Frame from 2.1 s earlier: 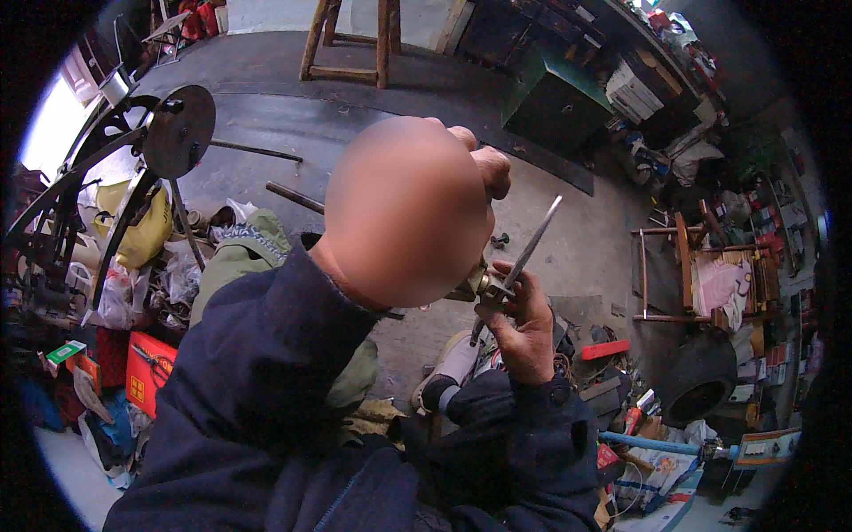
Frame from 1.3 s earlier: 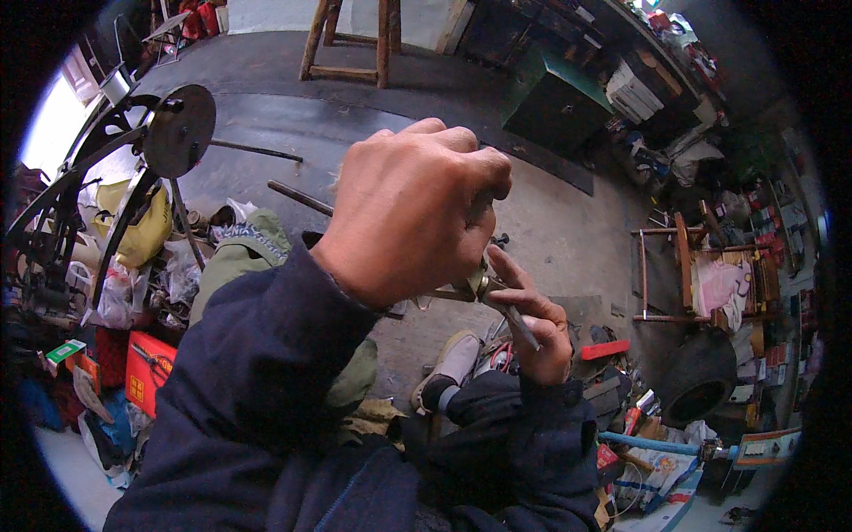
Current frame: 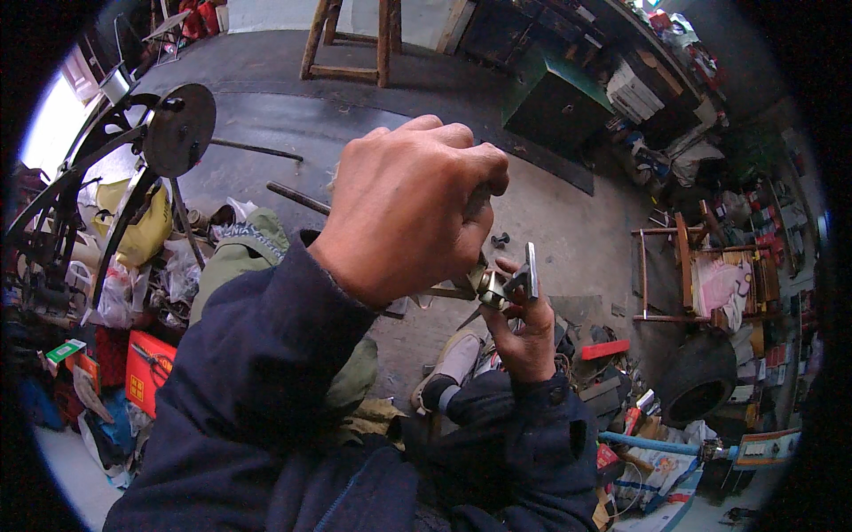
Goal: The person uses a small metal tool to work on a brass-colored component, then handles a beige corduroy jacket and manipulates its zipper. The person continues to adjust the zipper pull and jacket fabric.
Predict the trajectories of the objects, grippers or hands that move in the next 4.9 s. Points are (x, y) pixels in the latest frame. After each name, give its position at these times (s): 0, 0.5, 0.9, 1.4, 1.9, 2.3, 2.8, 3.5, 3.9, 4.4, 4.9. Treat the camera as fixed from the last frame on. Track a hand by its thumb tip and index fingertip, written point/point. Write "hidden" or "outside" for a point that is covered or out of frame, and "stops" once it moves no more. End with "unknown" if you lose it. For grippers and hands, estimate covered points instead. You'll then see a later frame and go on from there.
small steel hammer-like tool with pointed handle: (507, 289) (509, 312) (509, 306) (508, 306) (503, 292) (507, 272) (515, 278) (509, 310) (509, 307) (500, 294) (508, 288)
right hand: (483, 309)/(498, 261) (524, 329)/(490, 286) (517, 296)/(511, 265) (530, 297)/(497, 273) (496, 285)/(504, 261) (488, 300)/(478, 274) (488, 313)/(506, 253) (516, 287)/(511, 278) (513, 288)/(482, 288) (478, 310)/(502, 255) (493, 310)/(498, 263)

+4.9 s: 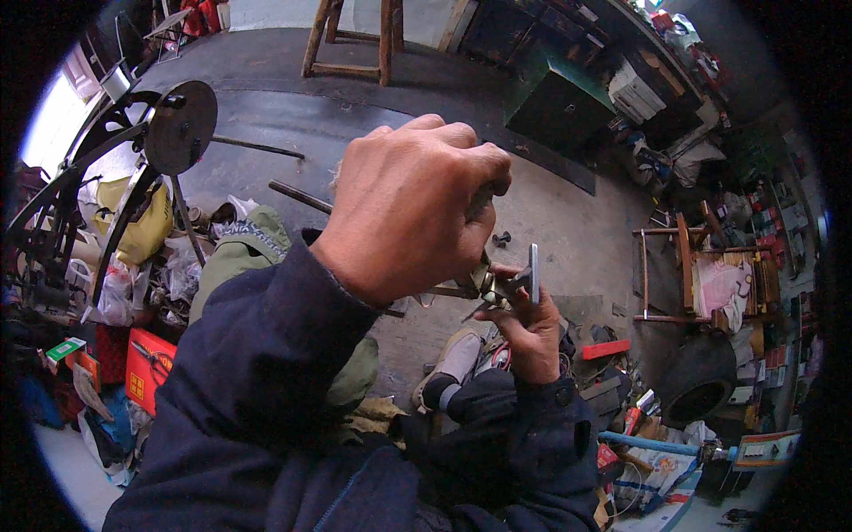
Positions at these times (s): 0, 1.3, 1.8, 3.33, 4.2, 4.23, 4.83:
small steel hammer-like tool with pointed handle: (510, 287) (507, 305) (506, 277) (513, 307) (508, 289) (509, 289) (519, 292)
right hand: (495, 309)/(501, 262) (488, 334)/(496, 282) (539, 284)/(531, 256) (519, 286)/(508, 288) (482, 309)/(500, 262) (483, 310)/(500, 262) (509, 325)/(499, 266)

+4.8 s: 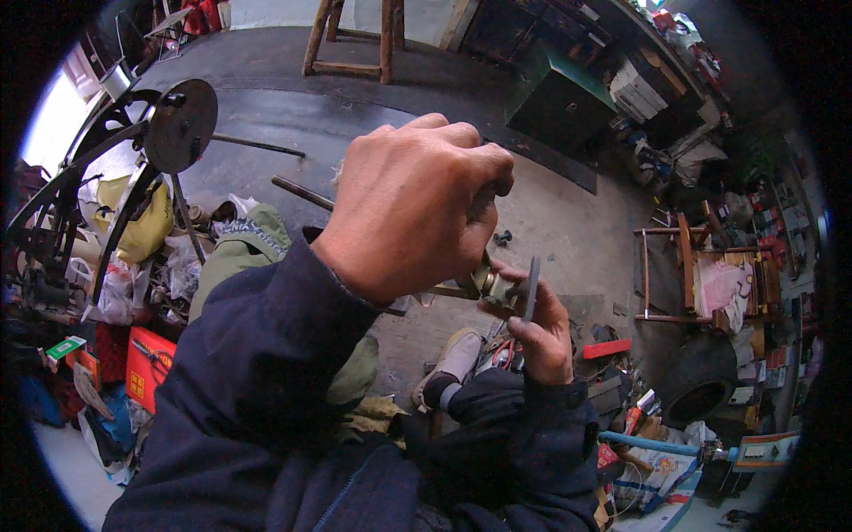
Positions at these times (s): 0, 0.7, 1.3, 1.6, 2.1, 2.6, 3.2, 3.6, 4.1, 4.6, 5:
small steel hammer-like tool with pointed handle: (520, 291) (509, 317) (506, 299) (506, 299) (518, 281) (512, 315) (512, 314) (501, 299) (515, 286) (508, 299) (507, 301)
right hand: (511, 324)/(501, 264) (516, 311)/(482, 307) (516, 282)/(505, 270) (500, 297)/(487, 280) (492, 319)/(512, 254) (524, 307)/(498, 281) (511, 287)/(494, 290) (494, 308)/(505, 269) (504, 327)/(502, 267) (522, 295)/(501, 266) (512, 288)/(505, 270)

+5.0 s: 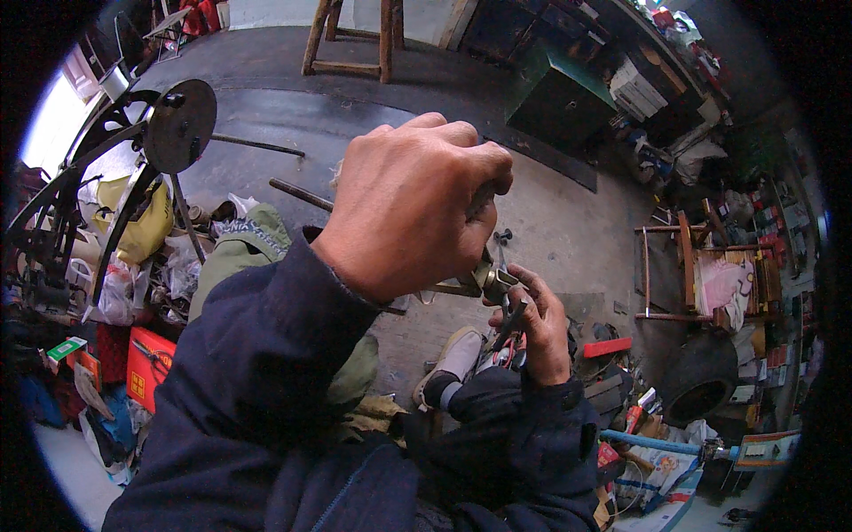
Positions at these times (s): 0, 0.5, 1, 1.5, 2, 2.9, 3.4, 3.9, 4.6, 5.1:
small steel hammer-like tool with pointed handle: (507, 299) (514, 272) (517, 272) (523, 291) (504, 298) (509, 286) (507, 308) (505, 297) (517, 277) (517, 306)
right hand: (512, 286)/(505, 268) (492, 308)/(503, 261) (502, 315)/(511, 254) (537, 296)/(500, 271) (481, 316)/(517, 246) (486, 309)/(506, 249) (516, 332)/(491, 291) (516, 290)/(511, 272) (500, 314)/(509, 260) (529, 318)/(496, 278)

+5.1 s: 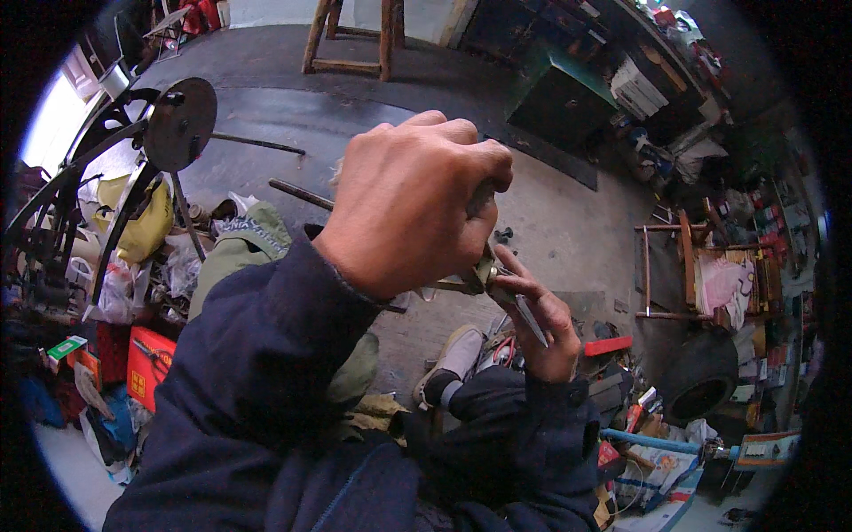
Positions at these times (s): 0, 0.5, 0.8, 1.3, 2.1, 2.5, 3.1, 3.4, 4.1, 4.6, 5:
small steel hammer-like tool with pointed handle: (519, 305) (502, 301) (502, 299) (504, 289) (510, 310) (515, 271) (519, 274) (519, 274) (517, 308) (516, 311) (504, 293)
right hand: (532, 316)/(499, 276) (485, 319)/(520, 243) (495, 301)/(532, 255) (494, 308)/(505, 261) (516, 303)/(504, 262) (487, 316)/(540, 238) (488, 306)/(504, 256) (505, 317)/(516, 249) (527, 286)/(511, 279) (519, 287)/(496, 295) (496, 307)/(502, 272)

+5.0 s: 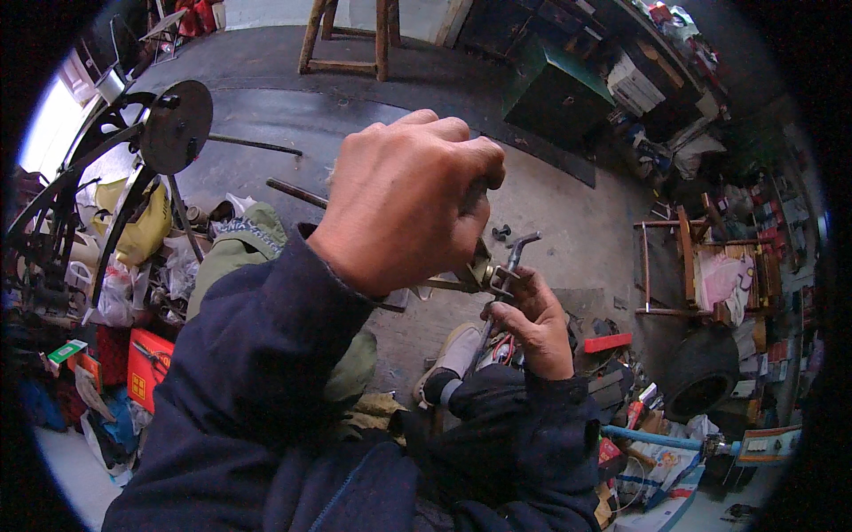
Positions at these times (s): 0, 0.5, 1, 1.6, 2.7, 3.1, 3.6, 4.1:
small steel hammer-like tool with pointed handle: (502, 291) (499, 296) (518, 303) (505, 296) (512, 315) (518, 309) (518, 307) (500, 303)
right hand: (494, 305)/(500, 270) (488, 312)/(498, 259) (529, 300)/(502, 278) (503, 286)/(505, 273) (528, 316)/(498, 274) (526, 289)/(497, 275) (515, 282)/(494, 271) (490, 302)/(531, 252)

